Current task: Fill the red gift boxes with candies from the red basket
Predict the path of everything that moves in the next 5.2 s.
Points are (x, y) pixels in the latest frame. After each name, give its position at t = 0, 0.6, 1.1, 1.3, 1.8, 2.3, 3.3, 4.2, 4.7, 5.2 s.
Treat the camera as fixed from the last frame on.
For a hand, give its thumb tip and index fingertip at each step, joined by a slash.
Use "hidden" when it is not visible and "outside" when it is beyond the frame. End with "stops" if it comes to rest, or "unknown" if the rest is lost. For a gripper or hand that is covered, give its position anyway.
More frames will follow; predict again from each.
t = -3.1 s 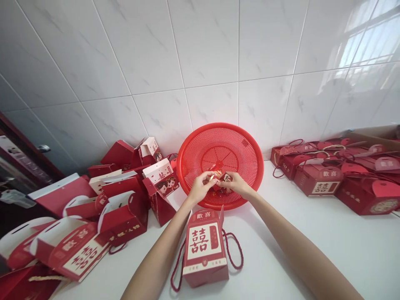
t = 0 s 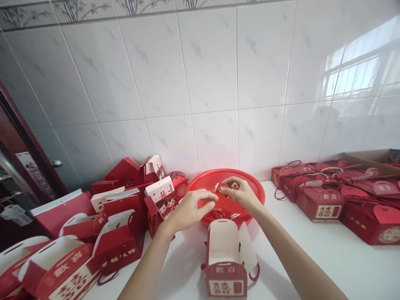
round red plastic basket: (226, 194) (226, 194) (226, 194) (226, 194) (218, 192) (219, 184) (212, 182) stops
dark red candy packet with round white label: (231, 187) (227, 193) (225, 204) (225, 204) (222, 212) (224, 202) (224, 198) (224, 197) (224, 199) (227, 198)
left hand: (215, 203)/(221, 202) (220, 196)/(217, 190) (223, 207)/(219, 200) (222, 208)/(220, 203) (223, 216)/(221, 213) (221, 211)/(220, 198) (220, 201)/(215, 193) (220, 201)/(215, 191) (221, 205)/(220, 200) (216, 216)/(219, 200)
right hand: (220, 188)/(223, 186) (217, 194)/(220, 193) (215, 206)/(219, 206) (217, 211)/(220, 207) (219, 222)/(220, 218) (220, 203)/(221, 203) (220, 191)/(221, 195) (221, 191)/(221, 191) (222, 196)/(224, 191) (224, 194)/(226, 189)

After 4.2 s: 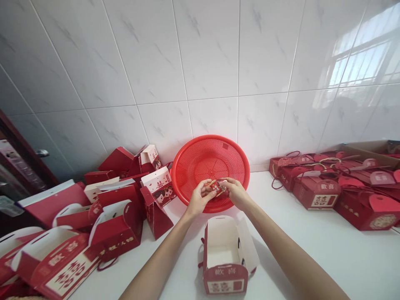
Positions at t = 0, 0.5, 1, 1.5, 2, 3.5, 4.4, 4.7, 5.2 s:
dark red candy packet with round white label: (222, 187) (222, 189) (225, 188) (226, 182) (232, 181) (225, 182) (232, 182) stops
left hand: (218, 192)/(213, 182) (218, 195)/(217, 190) (213, 205)/(216, 190) (214, 202)/(216, 191) (216, 198)/(220, 194) (221, 184)/(222, 186) (196, 193)/(205, 178) (196, 194)/(208, 186) (203, 197)/(211, 192)
right hand: (219, 182)/(219, 181) (219, 186)/(221, 181) (222, 184)/(224, 180) (224, 175)/(226, 173) (229, 174)/(232, 169) (219, 177)/(219, 174) (228, 176)/(232, 173) (228, 176)/(230, 174) (226, 177)/(228, 175)

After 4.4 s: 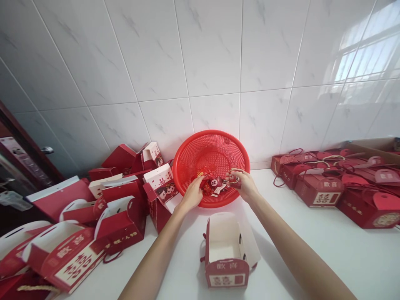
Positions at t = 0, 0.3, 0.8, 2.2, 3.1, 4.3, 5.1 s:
round red plastic basket: (211, 168) (211, 168) (211, 168) (213, 181) (213, 173) (215, 170) (215, 163)
dark red candy packet with round white label: (233, 179) (233, 179) (231, 180) (227, 178) (217, 192) (223, 188) (223, 187)
left hand: (198, 190)/(207, 175) (197, 191)/(209, 183) (205, 194)/(212, 189) (221, 184)/(218, 179) (219, 198)/(220, 192) (221, 207)/(221, 207) (215, 187)/(216, 186)
right hand: (230, 173)/(233, 170) (229, 174)/(232, 171) (228, 174)/(230, 172) (217, 184)/(220, 176) (220, 200)/(217, 194) (223, 188)/(220, 182) (214, 190)/(218, 183)

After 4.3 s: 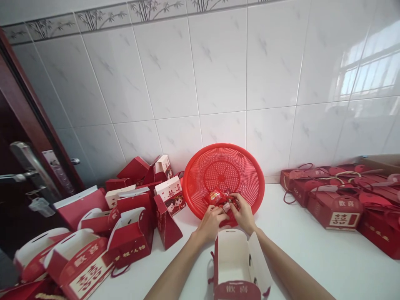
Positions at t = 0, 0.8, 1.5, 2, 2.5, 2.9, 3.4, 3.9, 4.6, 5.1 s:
dark red candy packet with round white label: (232, 203) (231, 202) (231, 204) (231, 204) (232, 204) (233, 205) (232, 206) (230, 208) stops
left hand: (230, 223)/(229, 224) (224, 202)/(224, 200) (227, 205)/(226, 204) (226, 206)/(225, 205) (226, 205)/(225, 205) (226, 207)/(226, 207) (227, 208)/(227, 209) (224, 206)/(225, 207) (223, 204)/(224, 206) (224, 205)/(223, 205)
right hand: (232, 203)/(229, 197) (223, 205)/(226, 197) (225, 201)/(227, 199) (224, 202)/(227, 199) (224, 203)/(227, 199) (224, 204)/(228, 202) (225, 205)/(228, 199) (227, 202)/(228, 198) (227, 198)/(223, 198) (225, 202)/(222, 201)

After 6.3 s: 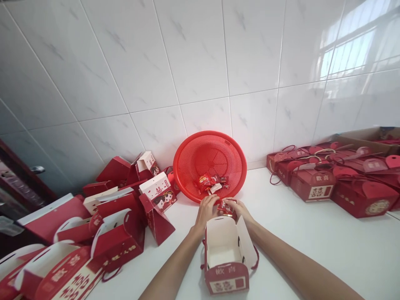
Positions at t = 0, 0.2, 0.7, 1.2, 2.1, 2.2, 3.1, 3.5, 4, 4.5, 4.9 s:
bright red candy packet with gold emblem: (205, 181) (205, 181) (207, 178) (203, 169) (205, 184) stops
left hand: (220, 206)/(222, 200) (220, 206)/(222, 200) (212, 187)/(213, 177) (199, 174)/(201, 169) (221, 187)/(223, 189) (223, 189)/(225, 191) (220, 192)/(224, 193) (216, 189)/(223, 188) (220, 187)/(222, 189) (216, 186)/(220, 188) (215, 188)/(218, 188)
right hand: (223, 200)/(223, 201) (225, 200)/(225, 202) (227, 205)/(227, 208) stops

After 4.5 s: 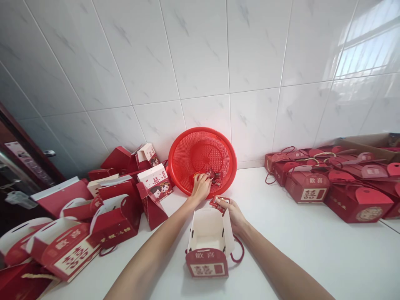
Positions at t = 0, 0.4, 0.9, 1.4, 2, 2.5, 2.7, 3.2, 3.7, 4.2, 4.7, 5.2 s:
dark red candy packet with round white label: (219, 204) (219, 204) (219, 204) (227, 185) (208, 198) (210, 197) (214, 189) (200, 188) (199, 196) (201, 199) stops
left hand: (210, 181)/(214, 183) (208, 183)/(212, 183) (202, 190)/(206, 192) (199, 195)/(204, 199) (196, 221)/(209, 216) (196, 222)/(212, 212) (206, 216)/(212, 212) (193, 199)/(200, 208) (187, 197)/(186, 208) (192, 202)/(188, 190) (192, 204)/(191, 192) (193, 202)/(196, 191)
right hand: (215, 199)/(216, 201) (216, 198)/(217, 201) (216, 199)/(218, 201) (218, 182)/(219, 178) (190, 206)/(201, 209) (199, 184)/(202, 185) (210, 179)/(210, 178) (201, 181)/(208, 183) (201, 194)/(212, 194) (201, 199)/(211, 199) (202, 200)/(208, 201) (200, 197)/(206, 199)

